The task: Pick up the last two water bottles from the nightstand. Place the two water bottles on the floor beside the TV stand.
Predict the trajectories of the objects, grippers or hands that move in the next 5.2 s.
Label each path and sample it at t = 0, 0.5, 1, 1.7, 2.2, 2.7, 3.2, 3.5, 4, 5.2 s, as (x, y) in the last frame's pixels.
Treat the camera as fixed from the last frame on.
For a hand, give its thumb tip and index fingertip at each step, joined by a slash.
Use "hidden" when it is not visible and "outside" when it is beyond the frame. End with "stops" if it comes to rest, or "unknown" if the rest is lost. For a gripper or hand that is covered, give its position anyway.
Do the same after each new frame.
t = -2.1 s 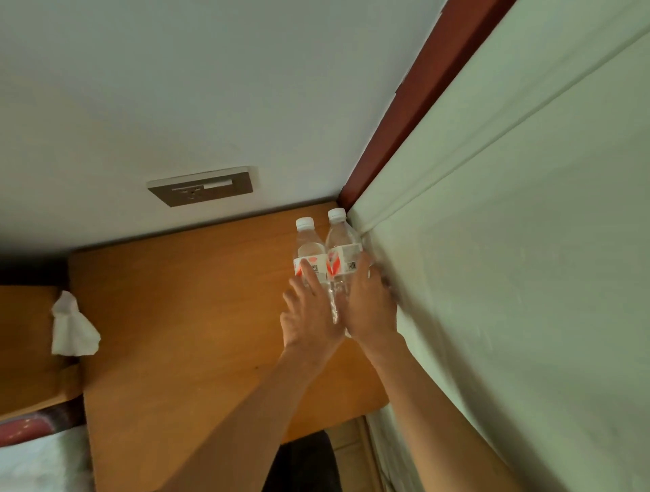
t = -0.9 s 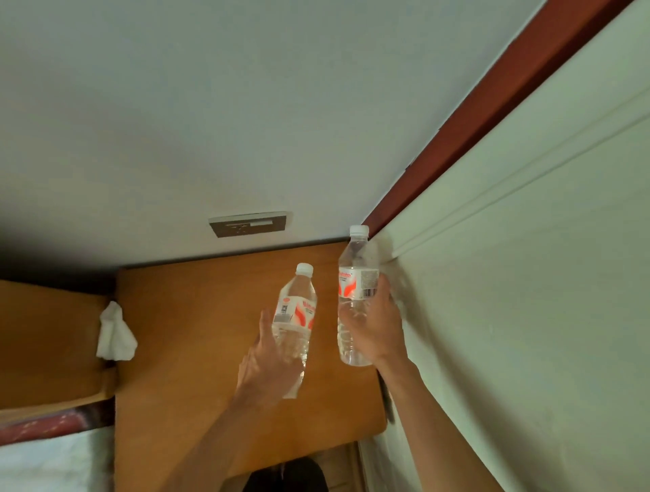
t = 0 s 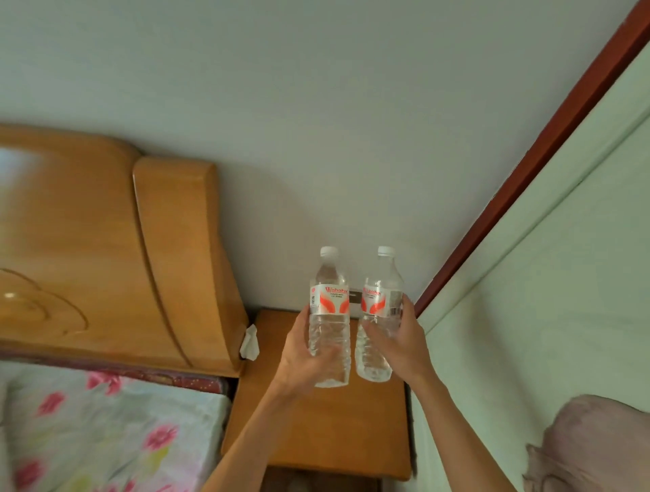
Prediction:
clear water bottle with red label and white cap: (329, 317) (192, 399) outside hidden hidden hidden hidden hidden hidden hidden
clear water bottle with red label and white cap: (380, 312) (283, 353) outside hidden hidden hidden hidden hidden hidden hidden
left hand: (354, 342)/(329, 306) (225, 446)/(192, 382) outside unknown
right hand: (360, 319)/(385, 292) (264, 375)/(282, 321) outside unknown

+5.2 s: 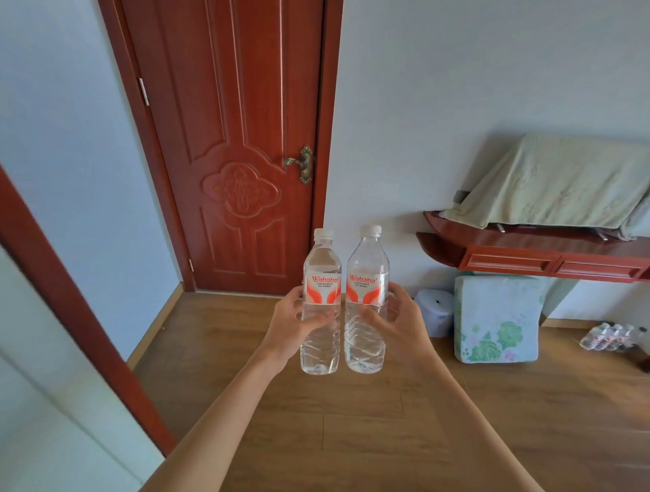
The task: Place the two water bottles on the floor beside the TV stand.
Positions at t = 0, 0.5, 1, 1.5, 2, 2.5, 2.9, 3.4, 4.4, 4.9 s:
clear water bottle with red label and white cap: (322, 301) (347, 246) (379, 212) (436, 217) (528, 232) (612, 256) outside outside outside outside
clear water bottle with red label and white cap: (367, 299) (383, 248) (408, 214) (468, 228) (567, 245) outside outside outside outside outside
left hand: (337, 315)/(326, 292) (358, 254)/(351, 242) (385, 217)/(382, 209) (441, 222)/(442, 216) (535, 238)/(532, 231) (623, 263)/(622, 256) outside outside outside outside
right hand: (357, 308)/(367, 285) (376, 253)/(385, 241) (401, 215)/(412, 210) (460, 229)/(473, 225) (558, 247)/(576, 241) (647, 279)/outside outside outside outside outside

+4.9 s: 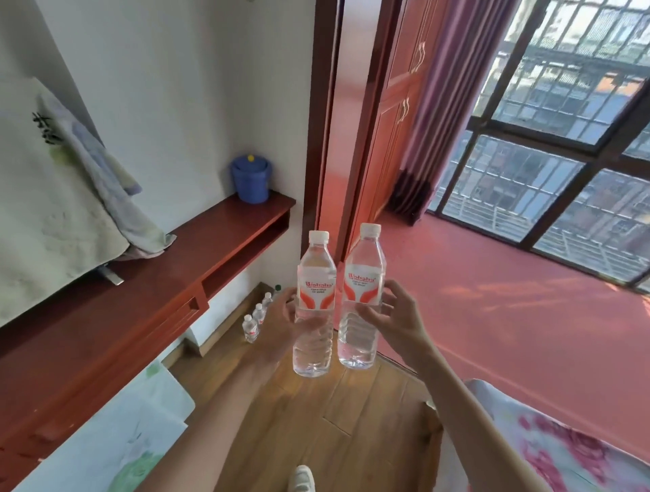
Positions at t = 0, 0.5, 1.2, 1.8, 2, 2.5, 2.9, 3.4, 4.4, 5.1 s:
clear water bottle with red label and white cap: (316, 303) (298, 241) (279, 231) (269, 288) (266, 308) (257, 347) (239, 360) (225, 353) stops
clear water bottle with red label and white cap: (363, 296) (330, 231) (303, 222) (285, 276) (281, 296) (272, 331) (255, 343) (237, 339) stops
left hand: (323, 317)/(312, 296) (311, 256)/(297, 238) (292, 241)/(272, 229) (283, 301)/(264, 287) (278, 321)/(263, 309) (269, 357)/(254, 345) (250, 366)/(234, 357) (235, 359)/(222, 351) (237, 360)/(224, 350) (240, 364)/(224, 361)
right hand: (357, 311)/(367, 289) (329, 245)/(333, 226) (304, 236)/(303, 222) (293, 291)/(281, 274) (289, 309)/(277, 295) (276, 341)/(266, 332) (260, 353)/(251, 342) (243, 346)/(234, 337) (240, 347)/(231, 338) (253, 357)/(247, 342)

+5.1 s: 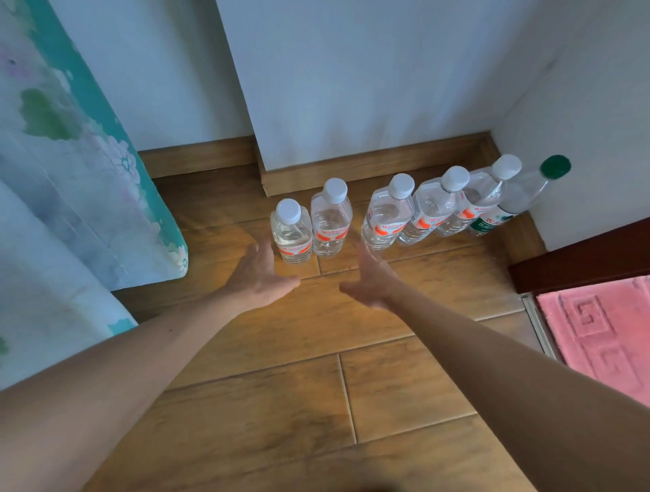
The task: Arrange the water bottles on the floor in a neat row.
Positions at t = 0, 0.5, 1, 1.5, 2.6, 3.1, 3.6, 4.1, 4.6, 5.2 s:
left hand: (300, 279)/(277, 241) (272, 380)/(222, 277) unknown
right hand: (339, 287)/(355, 241) (377, 399)/(397, 262) unknown

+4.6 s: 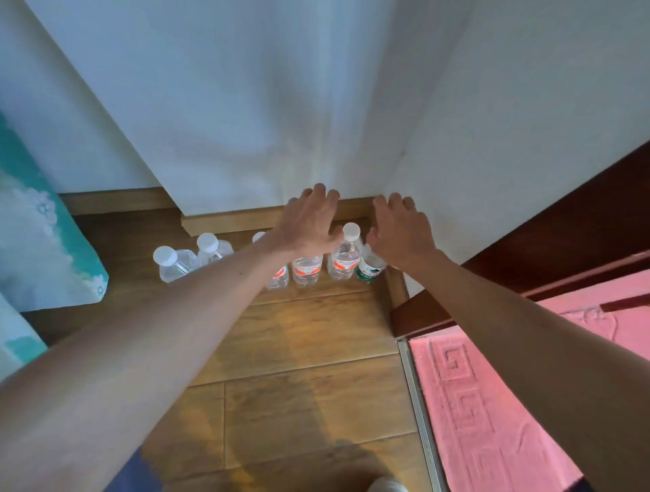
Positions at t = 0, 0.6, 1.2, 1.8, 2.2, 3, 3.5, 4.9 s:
clear water bottle with red label and white cap: (344, 255) (344, 255) (345, 253) (337, 249) (339, 253) (340, 253) (340, 238) (343, 212)
clear water bottle with green label and green cap: (371, 263) (371, 263) (373, 256) (367, 247) (368, 249) (372, 252) (367, 236) (367, 215)
left hand: (338, 226)/(330, 202) (359, 233)/(360, 215) (346, 240)/(361, 229) (358, 226)/(349, 218) (358, 227)/(338, 226) (340, 239)/(355, 229) (344, 220)/(347, 206) (351, 191)/(350, 172)
right hand: (374, 228)/(380, 204) (393, 229)/(398, 207) (382, 231)/(373, 219) (370, 227)/(370, 209) (373, 226)/(372, 211) (382, 229)/(379, 212) (376, 208)/(375, 190) (375, 181)/(378, 165)

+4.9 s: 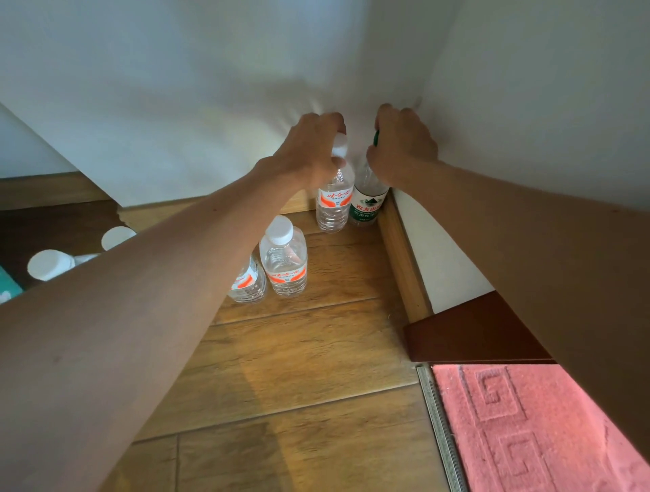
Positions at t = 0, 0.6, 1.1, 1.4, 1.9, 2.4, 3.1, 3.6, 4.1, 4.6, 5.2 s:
clear water bottle with red label and white cap: (245, 278) (245, 278) (245, 278) (245, 278) (237, 267) (233, 266) (232, 271) (230, 273) (231, 272) (225, 267) (246, 217)
clear water bottle with red label and white cap: (284, 259) (284, 259) (284, 259) (284, 259) (283, 261) (284, 263) (276, 270) (283, 270) (279, 270) (282, 267) (287, 220)
clear water bottle with red label and white cap: (334, 190) (323, 175) stops
clear water bottle with green label and green cap: (370, 189) (329, 208) stops
left hand: (344, 159)/(342, 132) (268, 149)/(256, 148) (209, 213)/(210, 205) (206, 240)/(214, 224) (212, 246)/(224, 228) (216, 235)/(210, 220) (233, 242)/(215, 222) (226, 267)/(213, 235) (199, 263)/(227, 246) (211, 253)/(207, 237) (239, 189)/(230, 172)
right hand: (379, 144)/(382, 121) (359, 137)/(374, 90) (235, 195)/(246, 178) (245, 237)/(250, 210) (281, 233)/(263, 215) (280, 251)/(267, 222) (266, 245)/(252, 225) (275, 247)/(261, 230) (269, 242)/(257, 223) (274, 233)/(260, 215) (289, 182)/(268, 167)

